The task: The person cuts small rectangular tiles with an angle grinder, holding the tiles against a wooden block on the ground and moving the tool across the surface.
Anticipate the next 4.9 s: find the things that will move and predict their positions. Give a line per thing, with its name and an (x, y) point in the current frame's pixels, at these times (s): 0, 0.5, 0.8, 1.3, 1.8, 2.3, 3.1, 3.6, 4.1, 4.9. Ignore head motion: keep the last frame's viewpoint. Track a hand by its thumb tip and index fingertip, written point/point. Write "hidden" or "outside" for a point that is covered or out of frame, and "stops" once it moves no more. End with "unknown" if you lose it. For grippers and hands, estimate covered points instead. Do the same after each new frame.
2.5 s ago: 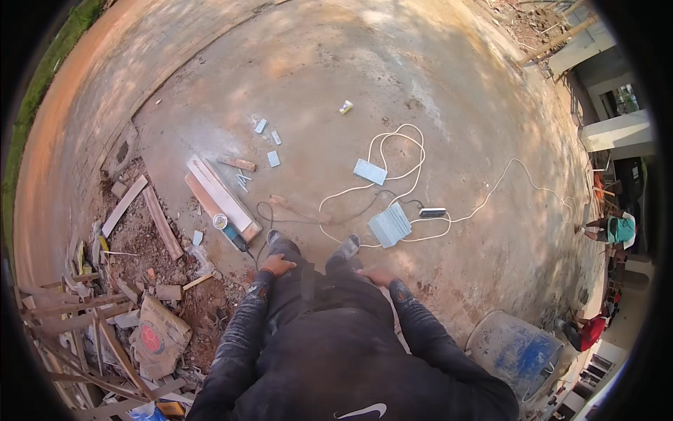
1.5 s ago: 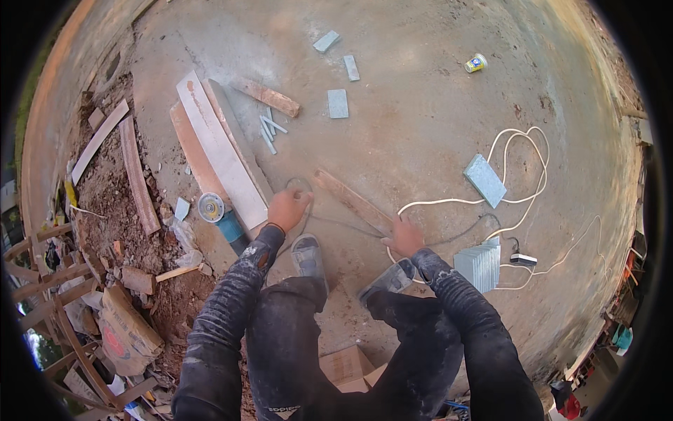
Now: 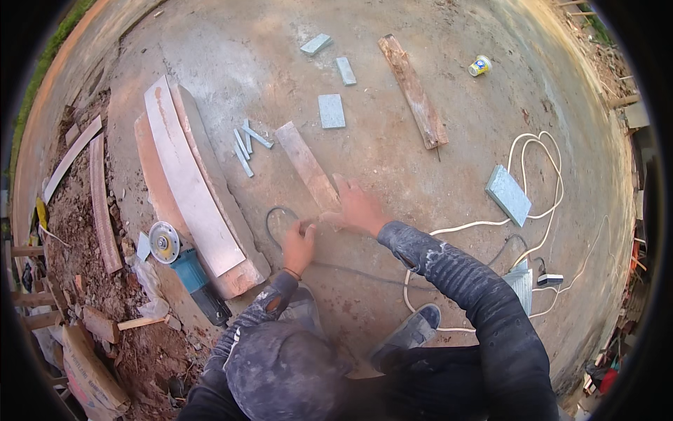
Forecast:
light blue rectangular tile: (509, 195) (509, 195) (509, 195) (509, 195) (509, 195) (509, 195) (516, 189) (513, 193) (466, 190) (390, 199)
short dusty wooden block: (308, 168) (347, 185) (347, 203) (313, 149) (306, 172) (299, 167) (310, 176) (319, 184) (323, 180) (336, 151)
bunch of thin tile strips: (248, 144) (260, 131) (269, 103) (279, 105) stops
left hand: (316, 225)/(309, 216) (300, 138)/(267, 136) (275, 110)/(269, 107) (319, 249)/(307, 227) (309, 214)/(293, 202) (298, 173)/(283, 172) (308, 172)/(294, 171) (328, 186)/(304, 182) (340, 194)/(314, 189) (310, 143)/(288, 146)
right hand: (333, 213)/(345, 177) (365, 233)/(376, 205) (368, 249)/(379, 221) (336, 201)/(349, 170) (325, 218)/(338, 187) (316, 214)/(331, 186) (519, 216)/(530, 193) (515, 211)/(527, 179) (467, 203)/(484, 169) (376, 198)/(401, 187)

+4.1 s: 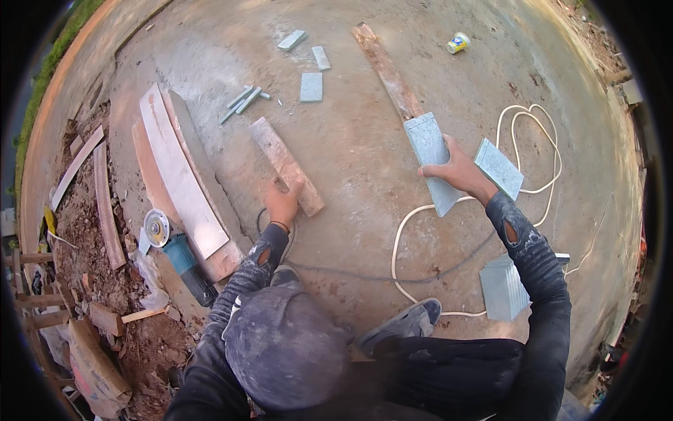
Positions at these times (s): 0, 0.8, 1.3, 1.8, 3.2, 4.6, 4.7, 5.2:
teal angle grinder: (180, 254) (180, 254) (180, 254) (180, 254) (180, 254) (200, 67) (263, 64) (411, 101)
light blue rectangular tile: (432, 162) (344, 177) (347, 177) (323, 145) (314, 141) stops
short dusty wooden block: (287, 166) (293, 138) (309, 134) (311, 126) stops
left hand: (303, 178)/(281, 176) (274, 132)/(256, 138) (301, 123)/(286, 111) (308, 142)/(300, 143) (211, 247)/(182, 250) (207, 109)/(242, 95) (266, 108)/(290, 103) (399, 167)/(386, 126)
right hand: (428, 172)/(449, 138) (328, 175)/(361, 164) (331, 173)/(366, 165) (316, 151)/(362, 135) (300, 73)/(306, 75) (495, 304)/(508, 286) (459, 292)/(473, 267) (400, 127)/(391, 123)

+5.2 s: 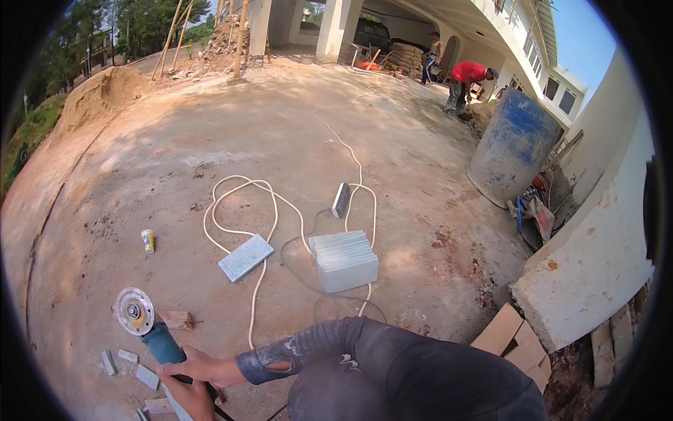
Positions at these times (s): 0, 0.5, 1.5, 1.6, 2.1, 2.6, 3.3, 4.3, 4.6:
teal angle grinder: (160, 340) (175, 298) (170, 313) (167, 319) (157, 308) (147, 285) (156, 343) (172, 391) (167, 398)
light blue rectangular tile: (178, 406) (178, 406) (178, 406) (178, 406) hidden hidden (197, 410) (188, 420) outside
left hand: (201, 368)/(177, 360) (215, 332)/(205, 330) (219, 344)/(218, 348) (214, 347)/(219, 350) (197, 339)/(207, 342) (184, 330)/(185, 323) outside outside outside
right hand: (163, 367)/(171, 361) (182, 313)/(185, 320) (189, 335)/(187, 331) (187, 340)/(184, 334) (179, 339)/(174, 318) (163, 315)/(165, 295) (178, 355)/(175, 346) (201, 397)/(191, 381) (198, 404)/(187, 389)

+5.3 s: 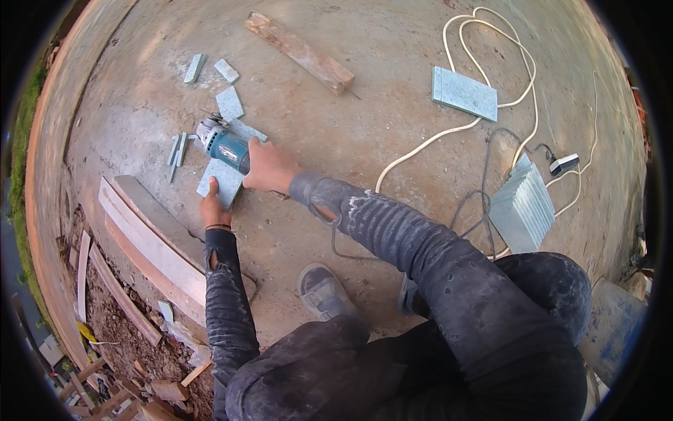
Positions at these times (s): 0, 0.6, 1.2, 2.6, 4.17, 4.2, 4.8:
teal angle grinder: (227, 147) (229, 146) (229, 147) (246, 157) (265, 170) (265, 169) (256, 161)
light blue rectangular tile: (225, 174) (226, 171) (226, 172) (227, 167) (226, 160) (226, 160) (227, 166)
right hand: (251, 178)/(259, 150) (250, 177)/(259, 148) (251, 179)/(261, 149) (270, 190)/(281, 163) (293, 201)/(302, 176) (293, 200)/(302, 175) (283, 194)/(292, 168)

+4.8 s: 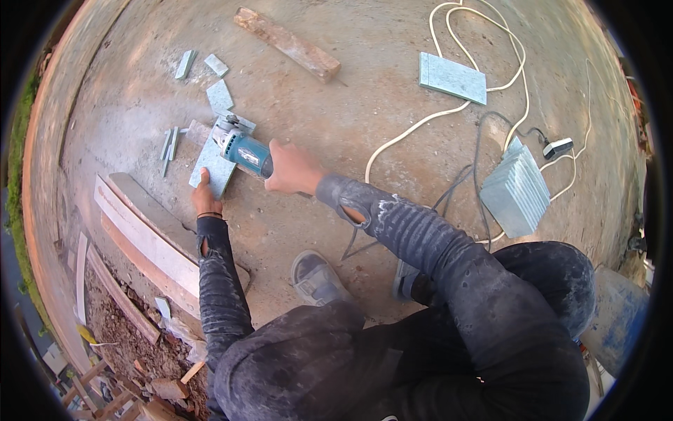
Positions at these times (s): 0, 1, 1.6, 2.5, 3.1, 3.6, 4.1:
teal angle grinder: (245, 151) (223, 138) (217, 135) (221, 137) (223, 139) (225, 139) (228, 141)
right hand: (273, 182)/(281, 156) (248, 170)/(257, 142) (241, 165)/(250, 136) (242, 168)/(253, 139) (247, 170)/(257, 142) stops

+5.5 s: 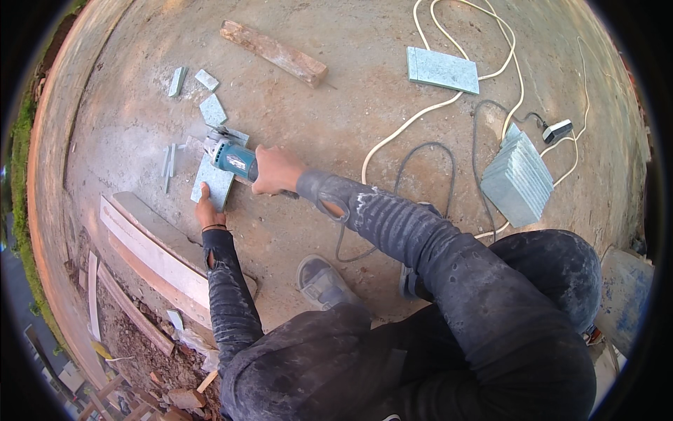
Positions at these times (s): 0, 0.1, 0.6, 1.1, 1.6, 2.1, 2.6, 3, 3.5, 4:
teal angle grinder: (234, 159) (234, 159) (240, 161) (242, 161) (242, 162) (244, 162) (248, 164) (261, 126) (257, 128) (239, 131)
light blue rectangular tile: (217, 173) (216, 172) (217, 172) (215, 172) (215, 171) (216, 171) (215, 172) (215, 175) (190, 280) (195, 303)
left hand: (202, 182)/(207, 181) (202, 182)/(207, 181) (202, 181)/(207, 182) (202, 182)/(208, 182) (202, 181)/(207, 182) (201, 182)/(207, 182) (202, 182)/(207, 182) (198, 191)/(200, 188) (179, 299)/(180, 293) (189, 314)/(198, 317)
right hand: (260, 187)/(268, 160) (261, 187)/(268, 160) (264, 190)/(272, 161) (267, 191)/(274, 162) (269, 191)/(277, 163) (270, 192)/(278, 164) (272, 193)/(280, 165) (283, 161)/(293, 136) (276, 160)/(285, 136) (265, 166)/(275, 138)

